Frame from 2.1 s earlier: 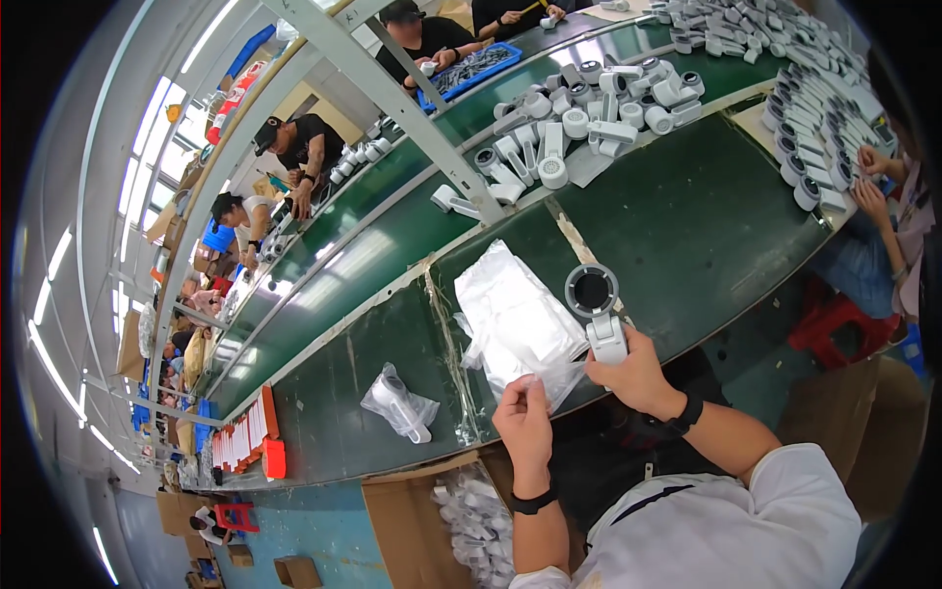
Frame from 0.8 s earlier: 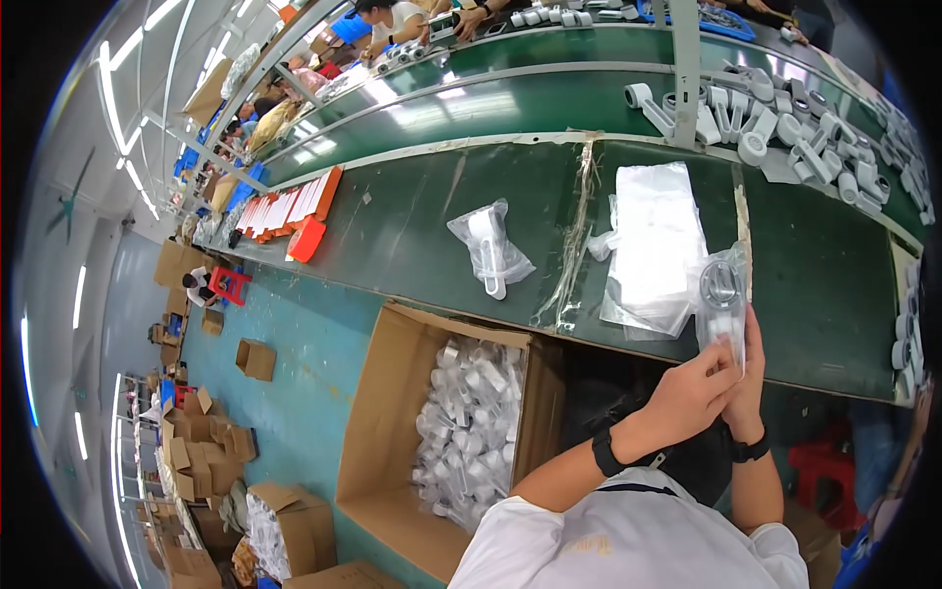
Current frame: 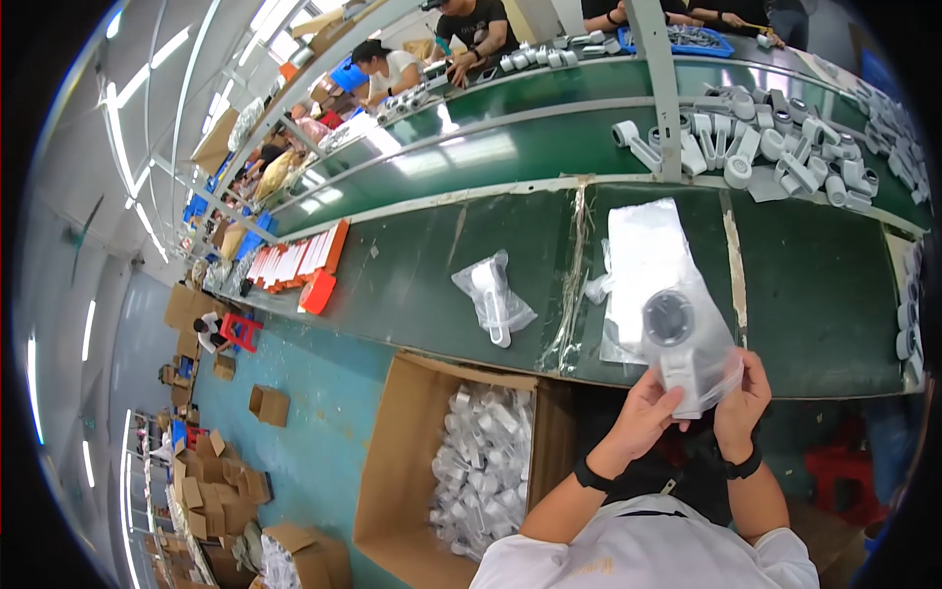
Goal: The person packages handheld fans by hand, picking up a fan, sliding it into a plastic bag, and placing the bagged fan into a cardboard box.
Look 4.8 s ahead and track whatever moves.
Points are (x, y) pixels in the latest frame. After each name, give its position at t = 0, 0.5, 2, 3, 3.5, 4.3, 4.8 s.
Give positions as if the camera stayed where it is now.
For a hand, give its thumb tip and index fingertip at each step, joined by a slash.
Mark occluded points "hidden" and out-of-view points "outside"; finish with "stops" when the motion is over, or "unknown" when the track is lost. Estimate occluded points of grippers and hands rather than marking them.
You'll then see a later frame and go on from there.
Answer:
white handheld fan: (673, 345) (445, 306) (455, 297) stops
clear plastic bag: (683, 345) (441, 305) (454, 294) stops
white handheld fan: (796, 174) (796, 174) (794, 172) (796, 329) (748, 352) (684, 285) (712, 273)
left hand: (680, 388)/(685, 361) (468, 333)/(456, 327) (548, 330)/(550, 334) (645, 359)/(645, 339) (635, 334)/(637, 325) (637, 311)/(636, 304) (630, 314)/(626, 298)
right hand: (728, 362)/(726, 354) (725, 354)/(721, 354) (800, 192)/(809, 168) (762, 386)/(766, 346) (720, 406)/(723, 370) (656, 328)/(668, 308) (681, 317)/(692, 299)

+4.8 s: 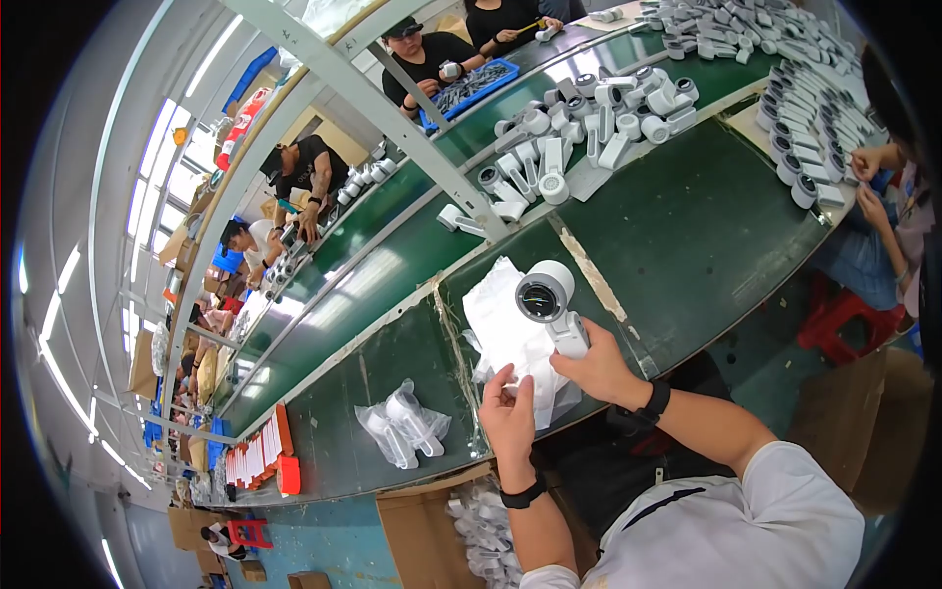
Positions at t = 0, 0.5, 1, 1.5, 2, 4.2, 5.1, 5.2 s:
white handheld fan: (555, 308) (581, 345) (579, 405) (571, 375) (576, 347) (427, 405) stops
clear plastic bag: (518, 348) (521, 349) (527, 342) (527, 356) (570, 350) (428, 404) stops
white handheld fan: (553, 175) (553, 175) (553, 175) (553, 175) (553, 175) (553, 175) (599, 240) (620, 285)
left hand: (515, 378)/(506, 367) (512, 374)/(509, 363) (523, 379)/(521, 369) (546, 383)/(547, 374) (605, 408)/(609, 397) (489, 415)/(488, 412) (562, 424)/(535, 409) (571, 424)/(547, 406)
right hand: (555, 356)/(559, 333) (588, 384)/(587, 356) (606, 413)/(573, 381) (590, 395)/(578, 350) (589, 356)/(589, 322) (578, 177)/(552, 158) (604, 270)/(601, 248) (622, 320)/(620, 296)

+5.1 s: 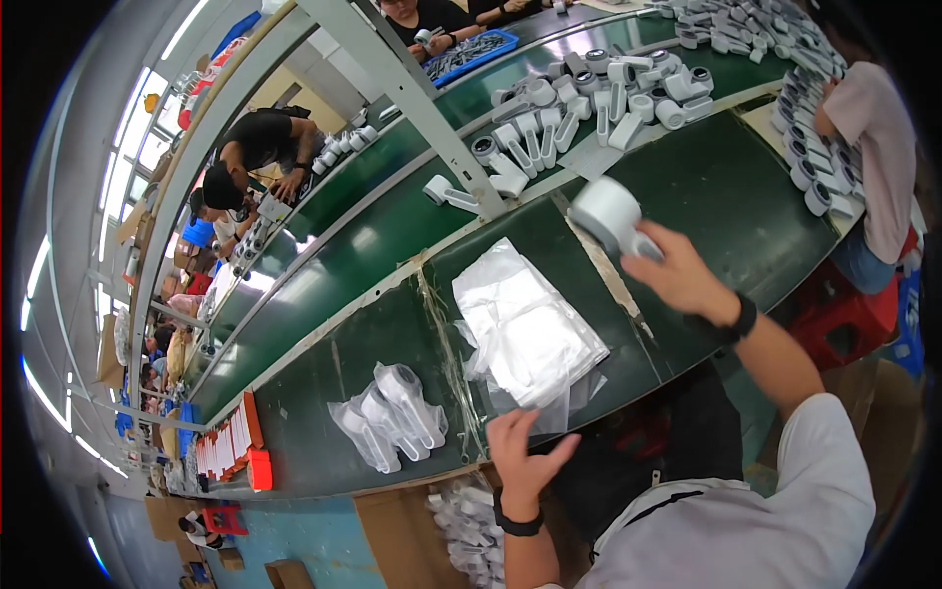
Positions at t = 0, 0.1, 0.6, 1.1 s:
white handheld fan: (618, 227) (640, 279) (607, 367) (617, 339)
left hand: (565, 429)/(536, 414) (573, 428)/(549, 410) (571, 404)/(570, 401) (561, 411)/(556, 400)
right hand: (626, 262)/(621, 237) (644, 321)/(639, 292) (599, 429)/(597, 387) (605, 387)/(602, 357)

